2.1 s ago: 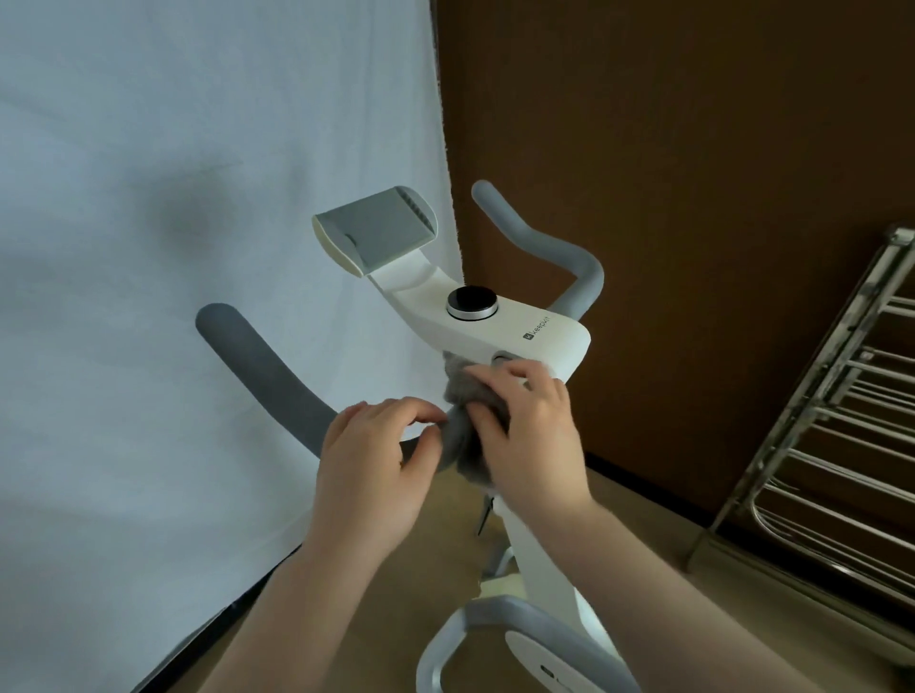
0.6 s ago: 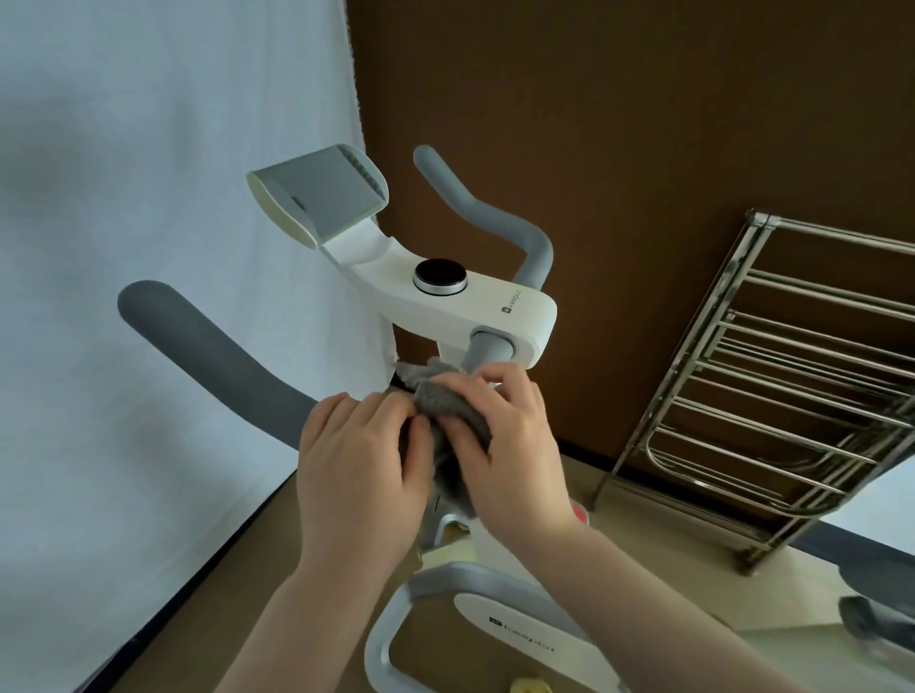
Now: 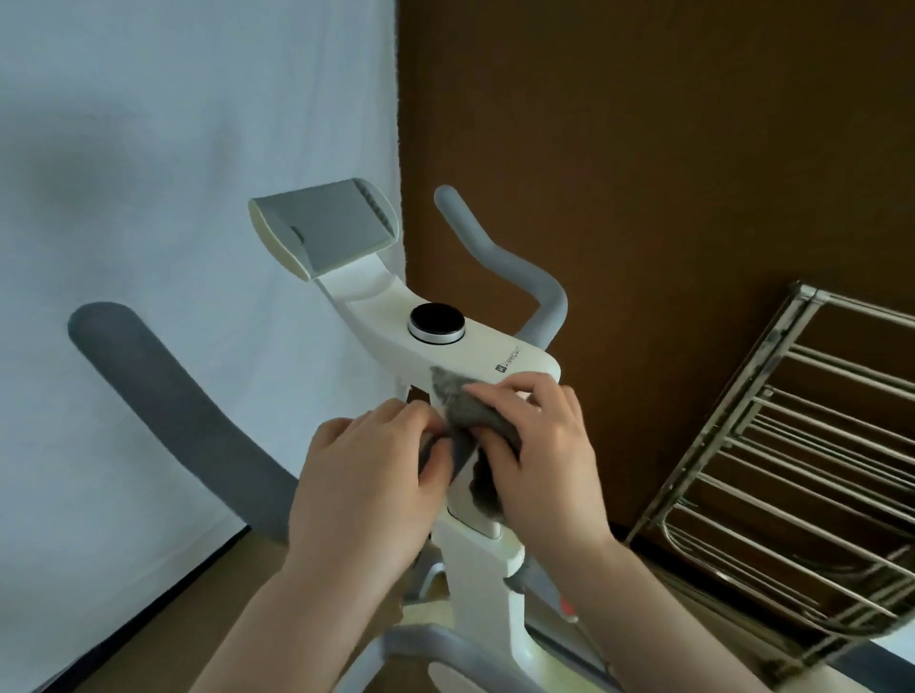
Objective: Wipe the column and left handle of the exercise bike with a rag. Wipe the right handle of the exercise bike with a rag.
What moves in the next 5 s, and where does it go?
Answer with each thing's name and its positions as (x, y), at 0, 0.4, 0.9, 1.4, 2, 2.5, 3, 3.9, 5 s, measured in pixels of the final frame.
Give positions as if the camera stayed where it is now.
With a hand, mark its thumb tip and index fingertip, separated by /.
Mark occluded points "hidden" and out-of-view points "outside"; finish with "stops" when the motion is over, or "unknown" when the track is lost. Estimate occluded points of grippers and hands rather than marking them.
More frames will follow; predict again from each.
gray rag: (476, 424) (545, 367) (538, 360) (527, 360) (544, 362) (514, 368) (470, 361) (528, 364) (467, 358)
left hand: (452, 430)/(449, 434) (514, 363)/(493, 341) (482, 361)/(463, 349) (453, 364)/(463, 334) (465, 363)/(457, 338) (455, 369)/(439, 352) (470, 370)/(447, 337) (481, 357)/(470, 334) (422, 352)/(426, 329)
right hand: (485, 424)/(472, 388) (544, 365)/(532, 341) (535, 356)/(511, 346) (509, 347)/(483, 335) (533, 366)/(518, 343) (498, 367)/(490, 343) (461, 362)/(451, 348) (523, 360)/(507, 339) (463, 345)/(440, 337)

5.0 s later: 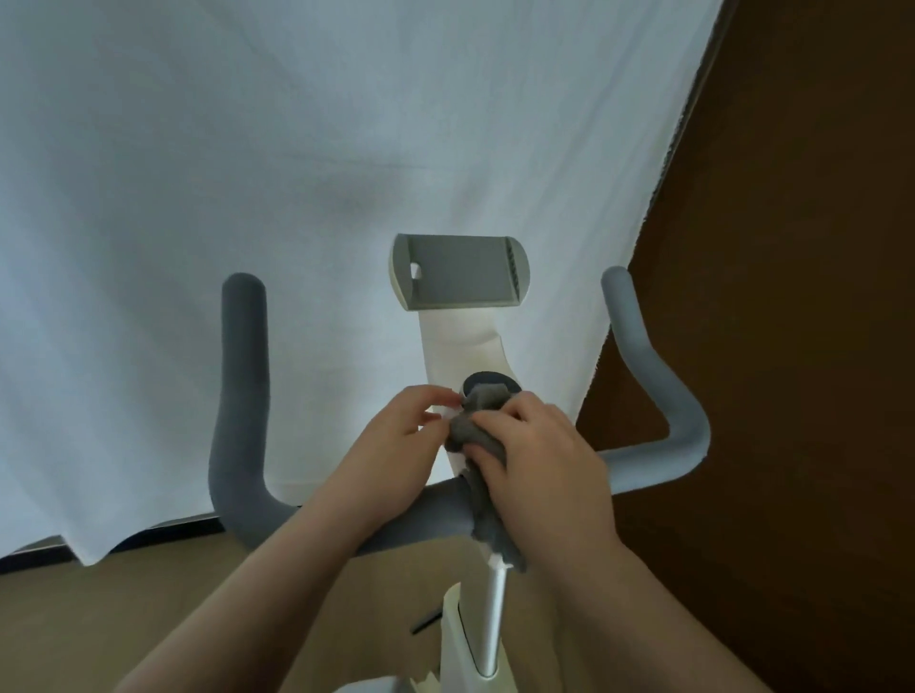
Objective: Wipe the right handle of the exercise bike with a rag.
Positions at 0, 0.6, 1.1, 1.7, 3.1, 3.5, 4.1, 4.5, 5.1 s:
gray rag: (476, 443) (474, 383) (484, 403) (475, 368) (502, 508) (518, 521) (549, 554) (491, 490) (413, 503)
left hand: (443, 413)/(466, 394) (463, 418)/(465, 399) (465, 424)/(470, 372) (460, 426)/(453, 372) (475, 465)/(487, 418) (499, 490)/(513, 432) (493, 493)/(509, 444) (428, 445)/(457, 430) (355, 498)/(370, 520)
right hand: (471, 425)/(466, 407) (468, 367)/(469, 352) (474, 382)/(473, 362) (474, 344)/(469, 341) (501, 488)/(508, 458) (520, 519)/(544, 479) (543, 535)/(574, 502) (466, 499)/(478, 475) (402, 512)/(415, 487)

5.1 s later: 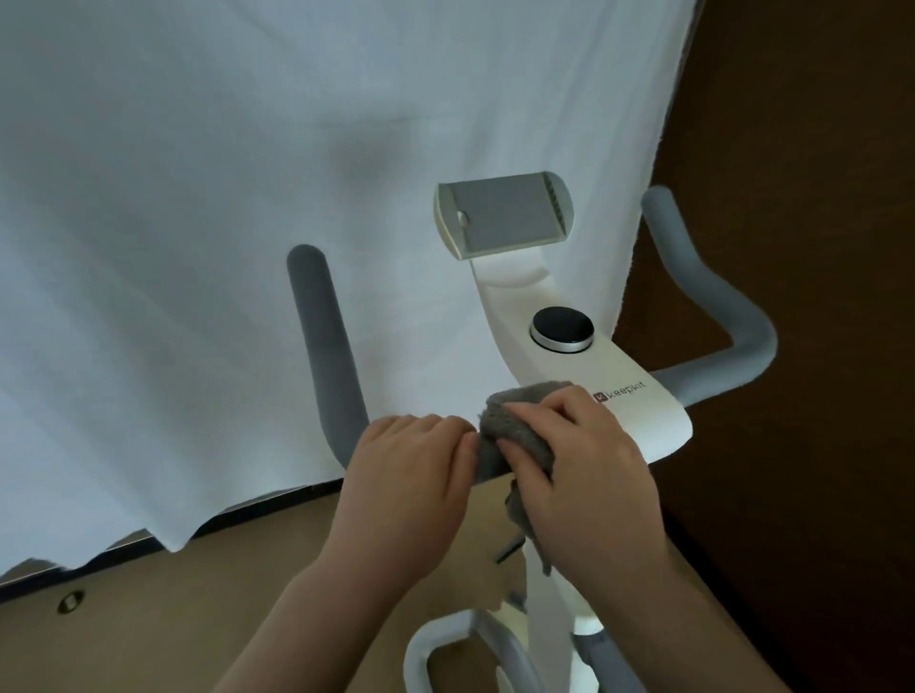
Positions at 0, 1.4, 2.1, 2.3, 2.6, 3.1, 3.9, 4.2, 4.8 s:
gray rag: (516, 432) (492, 448) (517, 437) (520, 439) (614, 417) (620, 419) (556, 354) (552, 346) (504, 312)
left hand: (472, 431)/(479, 453) (405, 463)/(429, 460) (421, 439)/(443, 445) (453, 432)/(472, 428) (550, 417)/(560, 396) (595, 387)/(615, 365) (545, 316)/(578, 309) (532, 316)/(564, 315) (523, 353)/(527, 326)
right hand: (510, 440)/(512, 419) (489, 437)/(518, 416) (512, 423)/(536, 397) (525, 428)/(524, 399) (610, 412)/(623, 392) (625, 410)/(619, 390) (565, 314)/(553, 308) (562, 307)/(548, 301) (511, 300)/(497, 295)

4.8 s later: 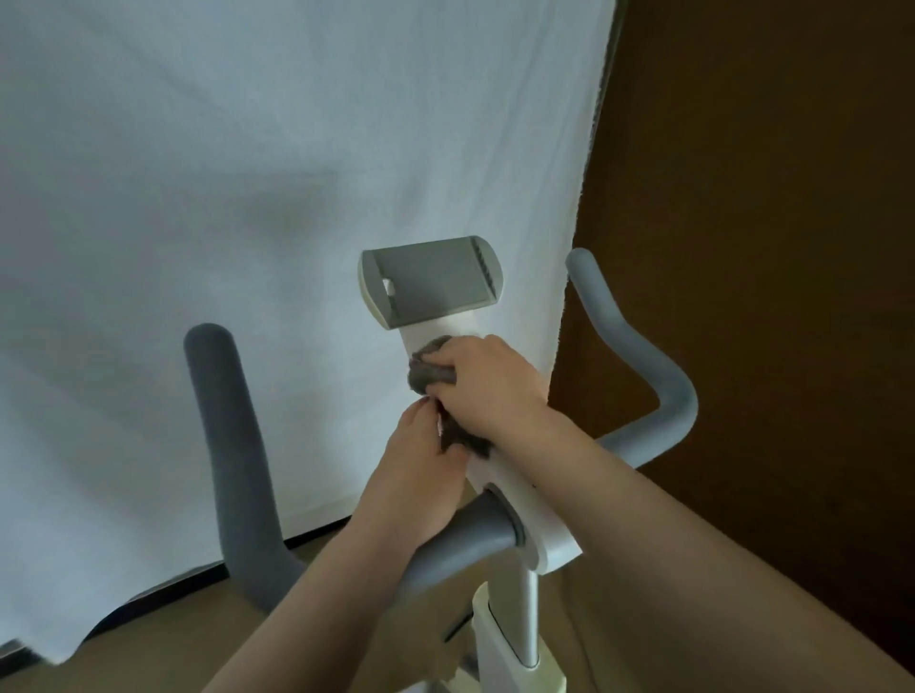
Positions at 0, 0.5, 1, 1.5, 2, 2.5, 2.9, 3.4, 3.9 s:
gray rag: (436, 383) (493, 457) (577, 539) (602, 505) (611, 508) (612, 497) (580, 457) (606, 502) (579, 529)
left hand: (456, 431)/(460, 400) (471, 434)/(483, 441) (581, 451)/(584, 450) (565, 438)/(575, 433) (582, 433)/(592, 431) (587, 433)/(590, 432) (569, 409)/(583, 394) (575, 424)/(591, 408) (574, 422)/(594, 425)
right hand: (442, 371)/(429, 365) (492, 474)/(487, 459) (579, 521)/(568, 469) (599, 474)/(583, 441) (611, 482)/(595, 441) (601, 452)/(592, 438) (580, 417)/(581, 421) (612, 473)/(608, 445) (596, 507)/(587, 469)

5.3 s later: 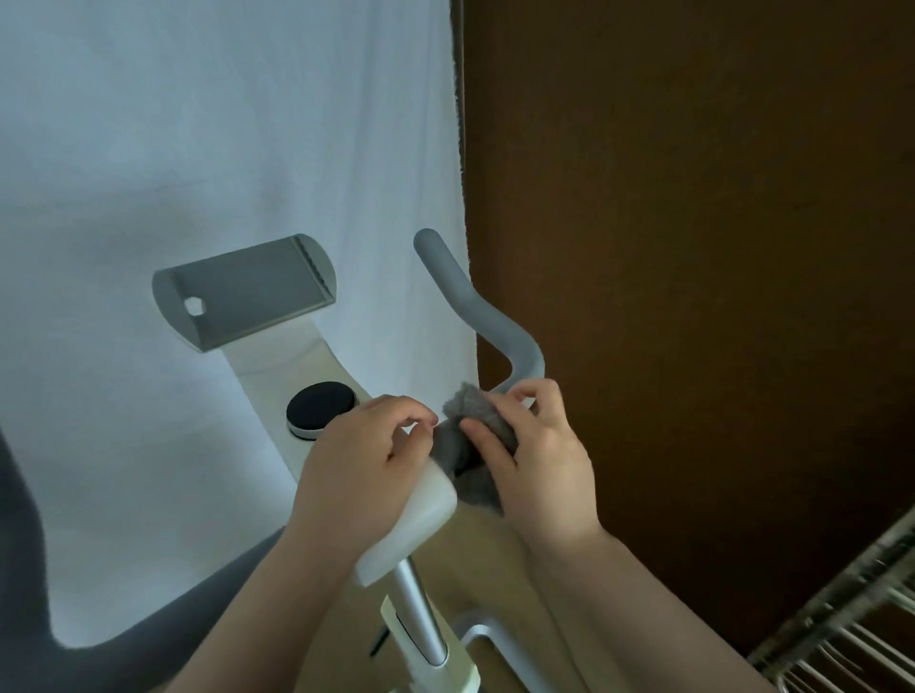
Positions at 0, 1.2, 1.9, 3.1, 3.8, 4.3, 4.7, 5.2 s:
gray rag: (478, 432) (454, 427) (475, 428) (477, 442) (492, 434) (468, 433) (462, 418) (459, 424)
left hand: (421, 418)/(436, 422) (424, 414)/(430, 404) (444, 428)/(447, 422) (441, 432)/(444, 430) (438, 434)/(441, 432) (418, 427)/(433, 420) (418, 425)/(418, 447) (429, 425)/(433, 429)
right hand: (471, 420)/(475, 396) (454, 432)/(443, 394) (461, 428)/(468, 383) (461, 441)/(463, 400) (481, 429)/(483, 388) (466, 431)/(452, 392) (437, 393)/(433, 387) (452, 413)/(434, 400)

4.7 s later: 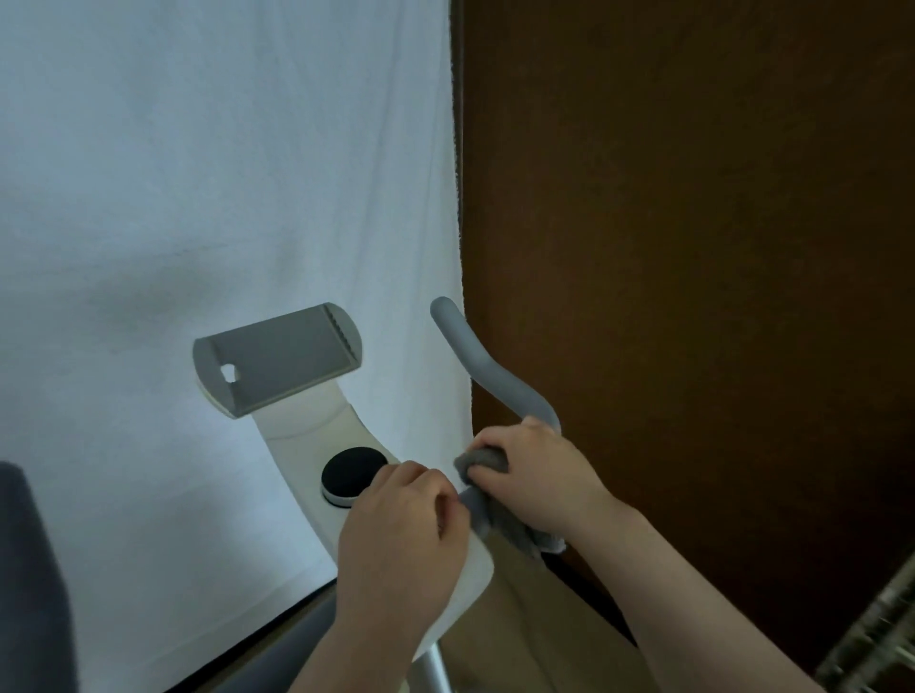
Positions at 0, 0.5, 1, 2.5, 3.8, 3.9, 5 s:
gray rag: (490, 483) (490, 489) (505, 492) (551, 492) (536, 485) (557, 472) (535, 479)
left hand: (454, 492)/(453, 514) (465, 493)/(468, 496) (486, 486)/(473, 485) (519, 503)/(505, 477) (515, 503)/(506, 476) (514, 503)/(507, 476) (513, 514)/(496, 481)
right hand: (467, 459)/(460, 452) (482, 478)/(464, 465) (502, 489)/(486, 460) (551, 480)/(550, 445) (532, 470)/(520, 442) (549, 457)/(540, 429) (527, 475)/(515, 446)

